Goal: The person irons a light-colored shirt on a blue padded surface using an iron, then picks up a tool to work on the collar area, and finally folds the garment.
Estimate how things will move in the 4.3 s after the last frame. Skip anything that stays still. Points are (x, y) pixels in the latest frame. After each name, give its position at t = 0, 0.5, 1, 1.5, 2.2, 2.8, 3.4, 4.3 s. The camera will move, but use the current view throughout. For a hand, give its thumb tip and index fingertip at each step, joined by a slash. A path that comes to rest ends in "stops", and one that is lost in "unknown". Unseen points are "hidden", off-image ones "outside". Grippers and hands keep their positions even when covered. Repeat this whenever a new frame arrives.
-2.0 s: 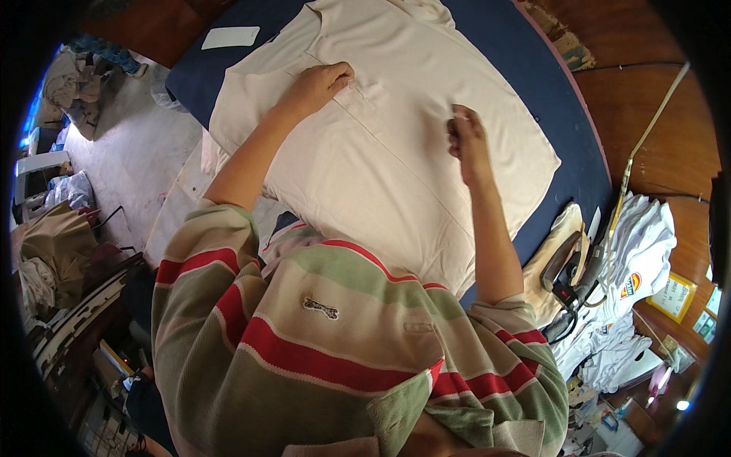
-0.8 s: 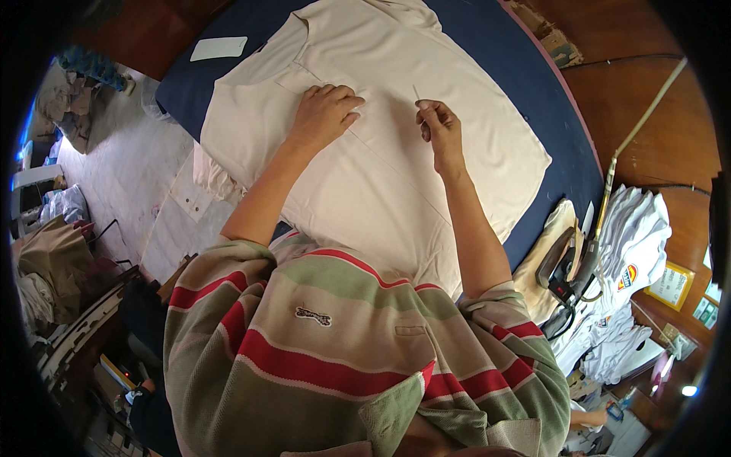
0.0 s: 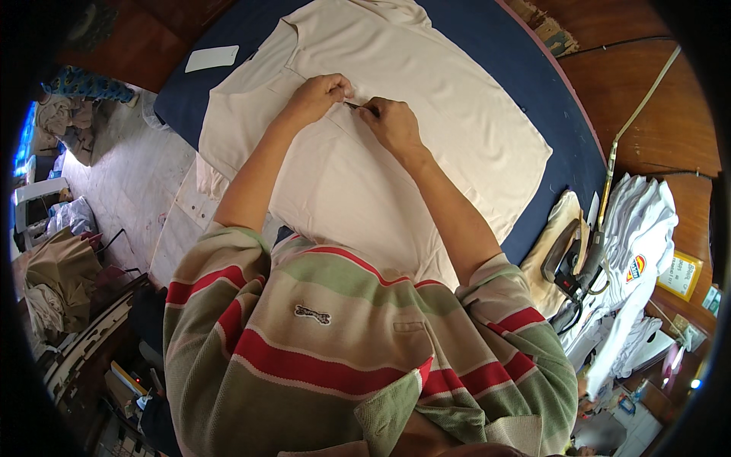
cream shirt: (371, 154) (374, 143) (371, 151) (372, 151) (392, 146) (376, 160) (405, 149) (400, 152)
small black thread snips: (361, 106) (403, 113) (368, 109) (358, 105) (546, 151) (561, 174) (559, 177) (577, 182)
left hand: (339, 87)/(342, 88) (335, 99)/(336, 88) (343, 93)/(340, 94) (344, 90)/(339, 94) (305, 73)/(303, 50) outside (311, 121)/(323, 99) (435, 316)/(440, 311)
right hand: (365, 112)/(370, 112) (405, 119)/(409, 119) (369, 116)/(376, 115) (359, 111)/(365, 111) (539, 150)/(555, 143) (543, 154)/(551, 155) (565, 181)/(567, 171) (498, 200)/(520, 188)

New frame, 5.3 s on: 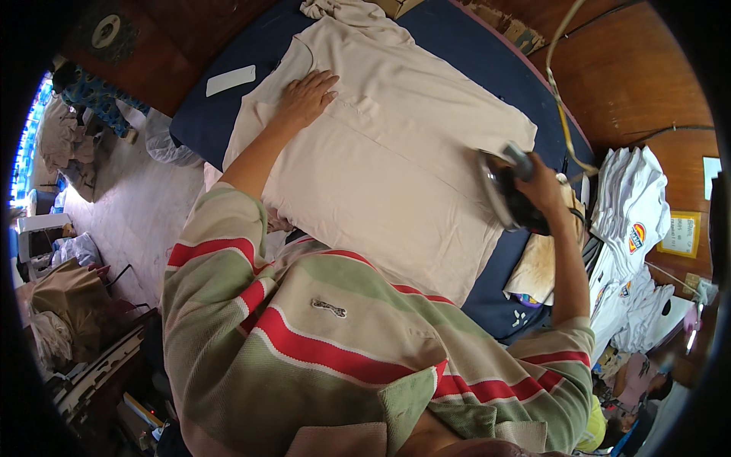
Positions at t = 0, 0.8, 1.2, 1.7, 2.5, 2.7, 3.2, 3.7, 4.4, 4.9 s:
cream shirt: (383, 154) (383, 154) (383, 154) (368, 152) (370, 167) (365, 159) (392, 159) stops
steam iron with grey handle: (514, 194) (338, 134) (362, 169) (281, 154) (259, 159) (333, 236) (373, 192) (505, 257) (512, 184) (506, 234)
left hand: (329, 93)/(333, 77) (314, 86)/(326, 70) (268, 100)/(259, 83) (235, 126)/(228, 128) (229, 153)/(224, 150) (226, 155)/(220, 151) (283, 127)/(273, 107) unknown
right hand: (520, 179)/(528, 154) (331, 109)/(351, 94) (360, 159)/(368, 133) (279, 145)/(282, 118) (254, 146)/(257, 120) (340, 239)/(332, 203) (362, 182)/(372, 154) (511, 239)/(527, 233) (512, 159)/(524, 158) (508, 233)/(519, 220)

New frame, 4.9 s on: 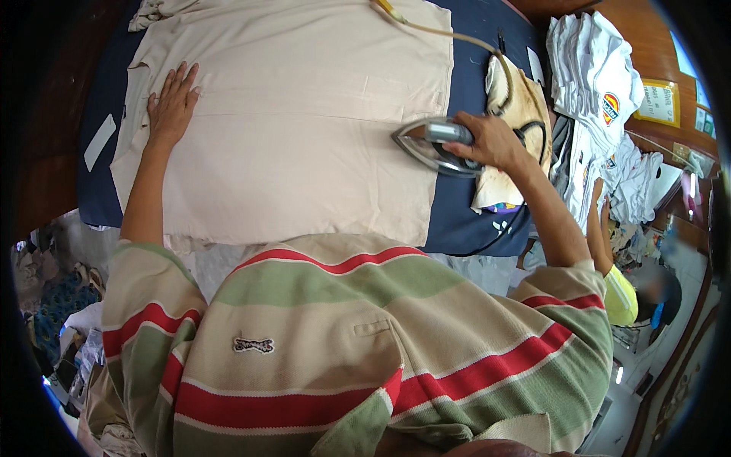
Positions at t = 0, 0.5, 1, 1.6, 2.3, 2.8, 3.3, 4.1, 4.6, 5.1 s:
cream shirt: (291, 117) (291, 117) (289, 102) (295, 105) (299, 103) (322, 109) (322, 97) (297, 99) (295, 116) (294, 117)
steam iron with grey handle: (445, 146) (443, 203) (466, 185) (463, 99) (472, 212) (431, 186) (444, 194) (526, 154) stops
left hand: (191, 92)/(194, 64) (418, 108)/(431, 106) (418, 113)/(426, 107) (391, 103)/(388, 97) (419, 109)/(423, 104) (431, 103)/(436, 101) (432, 111)/(437, 104) (325, 85)/(330, 66) (207, 81)/(200, 74) (424, 218)/(417, 209)
right hand: (448, 145)/(457, 124) (452, 185)/(467, 165) (471, 166)/(484, 154) (459, 62)/(473, 59) (480, 199)/(494, 183) (439, 170)/(458, 167) (459, 183)/(480, 177) (543, 137)/(557, 130) (442, 120)/(447, 124) (426, 82)/(430, 78)

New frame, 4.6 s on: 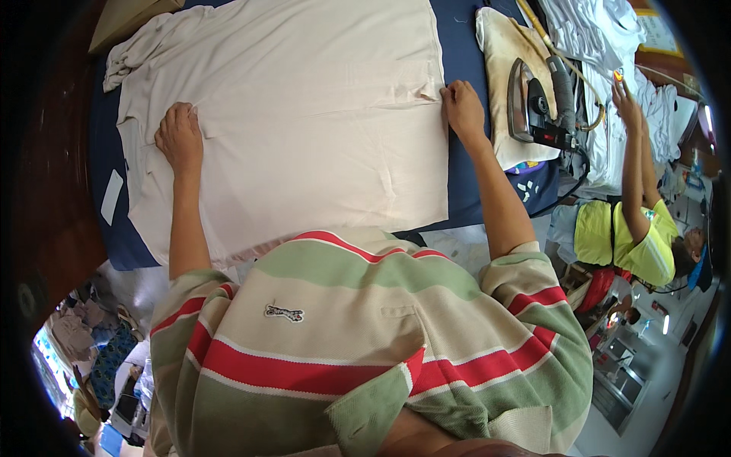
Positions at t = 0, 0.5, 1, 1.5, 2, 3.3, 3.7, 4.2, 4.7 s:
steam iron with grey handle: (539, 105) (539, 105) (539, 105) (539, 105) (539, 105) (527, 92) (389, 88) (395, 87) (429, 107)
left hand: (196, 110)/(188, 106) (443, 194)/(435, 186) (451, 205)/(441, 202) (378, 100)/(373, 76) (385, 113)/(389, 82) (362, 112)/(353, 82) (208, 103)/(197, 86) (200, 109)/(191, 90) (199, 110)/(189, 92)
right hand: (442, 89)/(448, 92) (416, 54)/(418, 48) (424, 48)/(423, 44) (420, 99)/(415, 77) (426, 107)/(417, 80) (532, 70)/(537, 61) (390, 67)/(374, 46) (368, 56)/(389, 40) (417, 92)/(425, 71)

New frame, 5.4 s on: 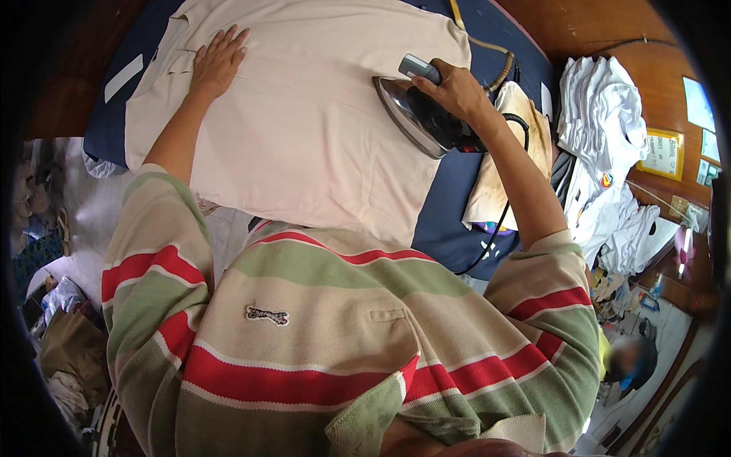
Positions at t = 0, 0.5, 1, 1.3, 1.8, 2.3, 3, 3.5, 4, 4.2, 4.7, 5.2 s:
cream shirt: (299, 105) (299, 105) (299, 105) (299, 105) (299, 105) (299, 105) (299, 105) (299, 105) (299, 105) (299, 105) (297, 89) (298, 93)
steam iron with grey handle: (420, 112) (377, 91) (361, 151) (353, 150) (409, 162) (289, 153) (448, 202) (447, 172) (448, 182) (468, 202) (531, 181) (527, 162)
right hand: (415, 74)/(432, 74) (368, 70)/(370, 49) (354, 138)/(358, 112) (344, 134)/(353, 110) (412, 147)/(422, 123) (273, 146)/(276, 116) (461, 183)/(470, 170) (454, 157)/(464, 140) (454, 172)/(462, 152) (485, 183)/(492, 159) (551, 154)/(551, 141) (541, 138)/(544, 135)

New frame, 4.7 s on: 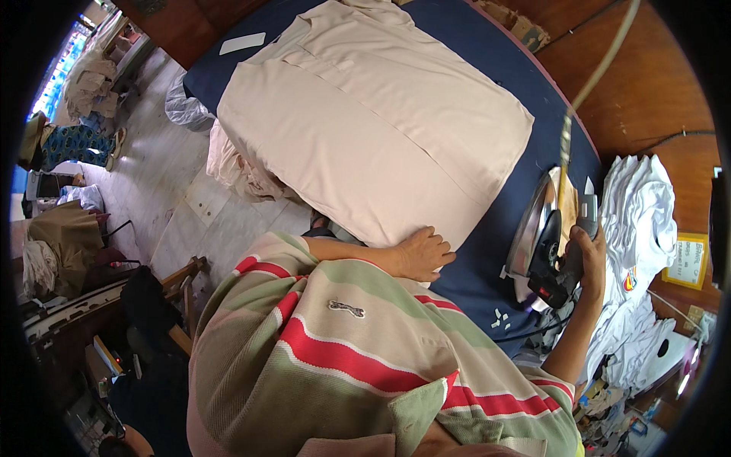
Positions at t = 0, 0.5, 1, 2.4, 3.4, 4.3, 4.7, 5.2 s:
cream shirt: (377, 120) (376, 121) (381, 116) (338, 76) stops
steam iron with grey handle: (554, 246) (557, 243) (566, 239) (566, 239) (557, 214) (359, 48) (382, 60) (382, 98)
left hand: (438, 273)/(445, 258) (441, 262)/(451, 261) (368, 26)/(374, 19) (303, 51)/(307, 38) (331, 84)/(341, 63) (308, 73)/(312, 52) (308, 72)/(311, 53) (331, 86)/(341, 63)
right hand: (576, 226)/(580, 217) (574, 223)/(578, 221) (534, 140)/(539, 145) (568, 203)/(591, 197) (570, 205)/(582, 207) (354, 39)/(357, 28) (395, 63)/(384, 50) (386, 92)/(400, 78)

